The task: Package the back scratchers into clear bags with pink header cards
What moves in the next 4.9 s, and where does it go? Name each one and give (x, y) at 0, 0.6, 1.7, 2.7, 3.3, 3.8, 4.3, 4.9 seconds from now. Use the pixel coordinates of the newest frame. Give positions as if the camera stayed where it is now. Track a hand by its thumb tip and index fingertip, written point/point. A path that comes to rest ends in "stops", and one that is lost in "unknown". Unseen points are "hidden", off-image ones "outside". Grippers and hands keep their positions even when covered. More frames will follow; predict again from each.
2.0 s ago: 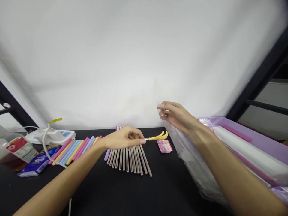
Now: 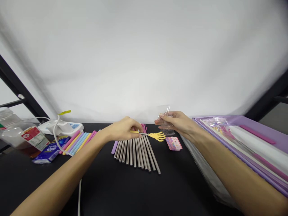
yellow back scratcher: (142, 133) (144, 130) (142, 124) (156, 115) (158, 113) (168, 115) (162, 118) (157, 119)
clear plastic bag: (166, 119) (163, 115) (163, 117) (163, 109) (172, 105) (173, 112) (162, 118) (159, 117)
left hand: (143, 136)/(143, 137) (145, 133)/(144, 133) (139, 127)/(142, 124) (150, 124)/(148, 115) (151, 128)/(148, 120) (149, 127)/(150, 120) (146, 137)/(153, 124) (150, 141)/(148, 133)
right hand: (158, 115)/(160, 119) (155, 115)/(155, 120) (159, 114)/(158, 118) (155, 112)/(153, 116) (158, 110)/(155, 112) (161, 110)/(159, 112) (160, 112)/(159, 114) (154, 112)/(154, 116)

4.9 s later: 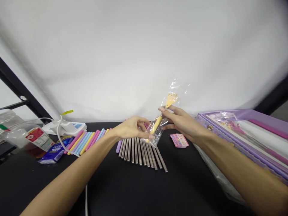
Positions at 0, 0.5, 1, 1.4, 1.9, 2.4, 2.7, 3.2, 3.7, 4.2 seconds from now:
yellow back scratcher: (162, 116) (161, 139) (161, 151) (162, 164) (167, 174) (167, 176) (164, 179) (161, 181) (156, 175) (157, 175)
clear plastic bag: (164, 114) (162, 144) (163, 158) (164, 169) (169, 175) (167, 176) (165, 176) (161, 175) (156, 174) (158, 175)
pink header card: (179, 140) (179, 140) (179, 140) (179, 140) (178, 140) (177, 130) (165, 117) (161, 120) (162, 126) (159, 127)
left hand: (156, 139)/(153, 131) (155, 115)/(157, 110) (155, 121)/(150, 102) (157, 130)/(153, 106) (165, 143)/(163, 117) (165, 146)/(163, 118) (167, 148)/(165, 117) (166, 151)/(158, 110) (166, 146)/(164, 127) (166, 143)/(167, 128)
right hand: (159, 109)/(158, 113) (152, 131)/(153, 131) (155, 149)/(156, 145) (169, 137)/(167, 134) (187, 149)/(176, 135) (180, 138)/(169, 126) (168, 117)/(162, 110) (165, 118)/(164, 118) (165, 124)/(160, 116) (164, 124)/(164, 123)

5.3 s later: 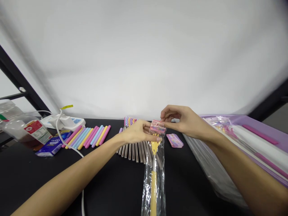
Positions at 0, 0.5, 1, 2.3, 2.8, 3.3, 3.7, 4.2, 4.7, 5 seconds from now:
yellow back scratcher: (154, 172) (174, 135) hidden (227, 133) stops
clear plastic bag: (154, 172) (176, 137) hidden (227, 131) stops
pink header card: (158, 127) (143, 101) hidden (219, 121) stops
pink handle grip: (105, 134) (105, 134) (105, 134) (105, 134) (103, 139) (114, 139) (112, 141) (111, 141) (118, 137) (121, 137)
pink-claw telescopic back scratcher: hidden (154, 145) (154, 145) (154, 145) (153, 150) (155, 150) (156, 150) (156, 150) (145, 119) (149, 109)
left hand: (163, 142)/(166, 133) (159, 107)/(152, 106) (230, 136)/(225, 136) (114, 126)/(118, 128) (101, 131)/(108, 129) (110, 134)/(115, 131) (112, 136)/(116, 132) (111, 134)/(115, 132) (122, 135)/(128, 132) (125, 137)/(132, 132)
right hand: (162, 124)/(163, 120) (168, 130)/(169, 126) unknown

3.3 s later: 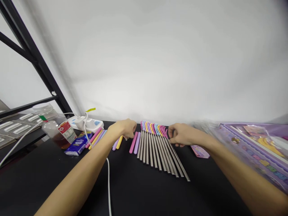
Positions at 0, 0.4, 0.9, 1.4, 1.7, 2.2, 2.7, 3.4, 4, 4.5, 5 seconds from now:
pink handle grip: (133, 142) (131, 144) (130, 143) (141, 141) (145, 140) (145, 137) (148, 129) (149, 128) (148, 127) (147, 126) hidden
pink-claw telescopic back scratcher: (177, 157) (178, 157) (178, 156) (170, 124) (174, 114) (177, 112) (181, 119) (178, 121) (174, 124) (164, 126) (164, 126)
left hand: (129, 137)/(133, 134) (132, 139)/(134, 135) (130, 137)/(133, 135) (145, 138)/(150, 136) (149, 141)/(155, 136) (153, 137)/(154, 132) (157, 129)/(154, 130) (157, 129)/(153, 133) (166, 128)/(162, 136) (151, 128)/(149, 127) (161, 131)/(156, 135)
right hand: (173, 142)/(171, 139) (172, 143)/(169, 139) (171, 143)/(169, 137) (173, 116)/(171, 115) (179, 107)/(178, 107) (183, 104)/(183, 108) (179, 110)/(178, 118) (176, 110)/(176, 119) (169, 114)/(167, 122) (168, 114)/(171, 126) (165, 122)/(169, 130)

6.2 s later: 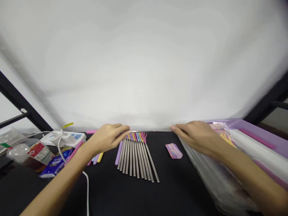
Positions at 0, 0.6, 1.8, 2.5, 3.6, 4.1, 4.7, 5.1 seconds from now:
pink handle grip: (94, 132) (59, 128) (34, 128) (34, 127) (85, 127) (101, 133) (111, 135) (82, 132)
pink-claw telescopic back scratcher: (151, 131) (141, 129) (136, 127) (135, 124) (150, 126) (150, 131) (151, 132) (147, 130)
left hand: (132, 135)/(133, 132) (131, 130)/(127, 132) (129, 128)/(126, 129) (128, 125)/(127, 126) (128, 126)/(123, 128) (128, 130)/(126, 132) (133, 134)/(133, 135) (129, 128)/(123, 131)
right hand: (167, 128)/(179, 139) (171, 125)/(186, 139) (180, 120)/(199, 135) (188, 116)/(206, 126) (182, 115)/(187, 131) (170, 120)/(176, 136) (165, 121)/(167, 133) (173, 121)/(178, 131)

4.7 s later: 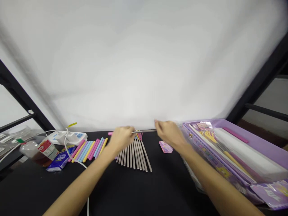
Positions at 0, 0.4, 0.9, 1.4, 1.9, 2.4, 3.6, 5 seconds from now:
pink handle grip: (112, 133) (87, 130) (54, 122) (90, 124) hidden hidden (91, 124) (68, 125)
pink-claw telescopic back scratcher: (146, 130) (142, 128) (131, 124) (145, 125) (149, 131) (146, 128) (147, 124) (135, 126)
left hand: (131, 132)/(131, 134) (127, 127)/(122, 130) (120, 120)/(115, 125) (123, 124)/(121, 127) (129, 130)/(128, 134) (125, 129)/(125, 132) (124, 125)/(122, 128) (118, 122)/(116, 126)
right hand: (158, 120)/(160, 131) (165, 120)/(170, 130) (172, 113)/(175, 126) (172, 113)/(173, 126) (161, 118)/(163, 131) (159, 122)/(162, 129) (171, 113)/(171, 124) (169, 119)/(174, 127)

